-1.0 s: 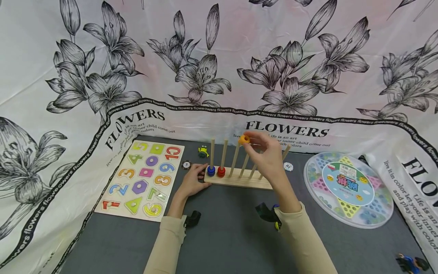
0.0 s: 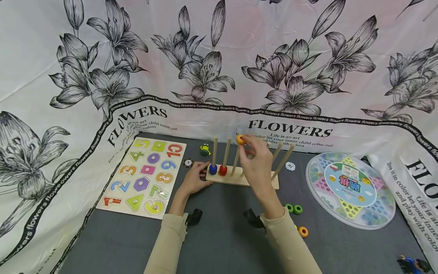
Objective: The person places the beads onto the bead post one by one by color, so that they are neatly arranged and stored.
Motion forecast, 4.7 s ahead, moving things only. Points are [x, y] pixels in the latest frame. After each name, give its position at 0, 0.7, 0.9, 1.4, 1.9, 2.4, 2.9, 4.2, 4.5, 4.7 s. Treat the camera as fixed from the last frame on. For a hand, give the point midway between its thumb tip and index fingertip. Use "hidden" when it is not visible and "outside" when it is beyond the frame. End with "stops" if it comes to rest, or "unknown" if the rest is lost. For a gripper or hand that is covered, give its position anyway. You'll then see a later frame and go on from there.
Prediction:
orange bead: [241, 140] [237, 153] [235, 157] [234, 167] [232, 172] stops
orange bead: [303, 231] [303, 231] [303, 231] [303, 231] [303, 231] [303, 231] [303, 231] [302, 222] [290, 206] [277, 194]
right hand: [244, 141] [238, 159] [237, 164] [236, 171] [234, 176] [243, 178] [287, 193] [303, 220] [290, 204] [280, 193]

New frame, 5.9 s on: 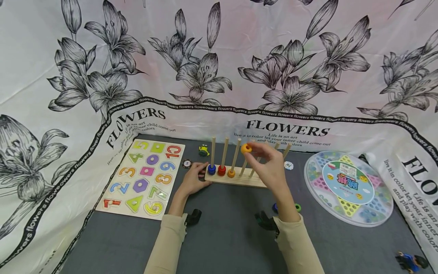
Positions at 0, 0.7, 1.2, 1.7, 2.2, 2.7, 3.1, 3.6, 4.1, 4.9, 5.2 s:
orange bead: [246, 149] [240, 138] [240, 140] [235, 154] [232, 168] stops
green bead: [298, 207] [298, 207] [298, 207] [298, 207] [298, 207] [298, 207] [298, 207] [298, 207] [296, 204] [275, 173] [266, 158]
right hand: [250, 149] [241, 138] [241, 140] [239, 154] [238, 170] [244, 174] [273, 185] [300, 206] [297, 202] [277, 172] [269, 158]

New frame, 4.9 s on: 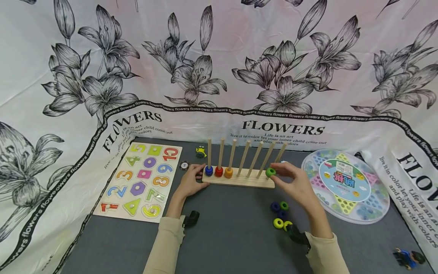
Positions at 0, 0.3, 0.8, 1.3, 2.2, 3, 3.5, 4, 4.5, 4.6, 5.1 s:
green bead: [271, 172] [261, 158] [250, 141] [247, 140] [240, 167] [238, 175] stops
green bead: [284, 205] [284, 205] [284, 205] [284, 205] [284, 205] [284, 205] [284, 205] [283, 199] [268, 175] [265, 167] [252, 142]
right hand: [273, 172] [264, 158] [254, 142] [250, 139] [244, 169] [264, 183] [286, 204] [284, 199] [272, 175] [268, 168] [255, 142]

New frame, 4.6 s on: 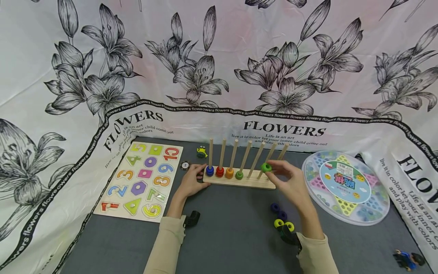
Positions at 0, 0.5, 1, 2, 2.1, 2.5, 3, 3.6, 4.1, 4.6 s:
green bead: [267, 167] [254, 142] [251, 141] [243, 165] [241, 167] [240, 172] stops
purple bead: [275, 208] [275, 208] [275, 208] [275, 208] [275, 208] [275, 208] [275, 208] [271, 208] [269, 182] [268, 150]
right hand: [270, 168] [257, 143] [255, 140] [245, 165] [245, 169] [246, 176] [275, 201] [272, 207] [272, 181] [273, 150]

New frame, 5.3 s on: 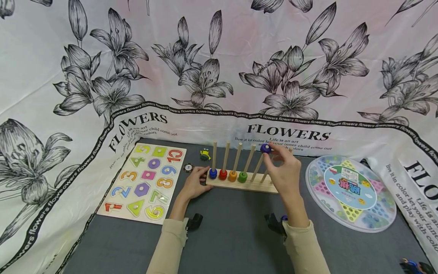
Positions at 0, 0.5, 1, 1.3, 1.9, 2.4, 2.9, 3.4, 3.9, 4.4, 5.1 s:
purple bead: [266, 148] [261, 160] [253, 176] [252, 180] stops
purple bead: [285, 219] [285, 219] [285, 219] [285, 219] [285, 217] [285, 216] [281, 209] [278, 170] [272, 149] [265, 149] [256, 170]
right hand: [270, 149] [264, 164] [256, 176] [258, 180] [281, 209] [285, 215] [283, 207] [281, 170] [274, 148] [268, 148] [260, 171]

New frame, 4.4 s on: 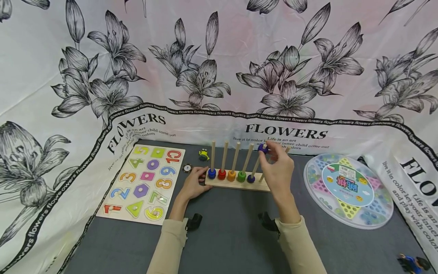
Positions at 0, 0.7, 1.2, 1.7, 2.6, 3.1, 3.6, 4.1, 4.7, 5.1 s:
purple bead: [263, 148] [255, 169] [252, 175] stops
yellow bead: [292, 229] [292, 229] [292, 229] [292, 229] [292, 230] [293, 221] [282, 192] [277, 160] [280, 145] [278, 144]
right hand: [266, 147] [258, 170] [260, 178] [279, 192] [291, 228] [294, 219] [284, 192] [280, 161] [283, 146] [281, 145]

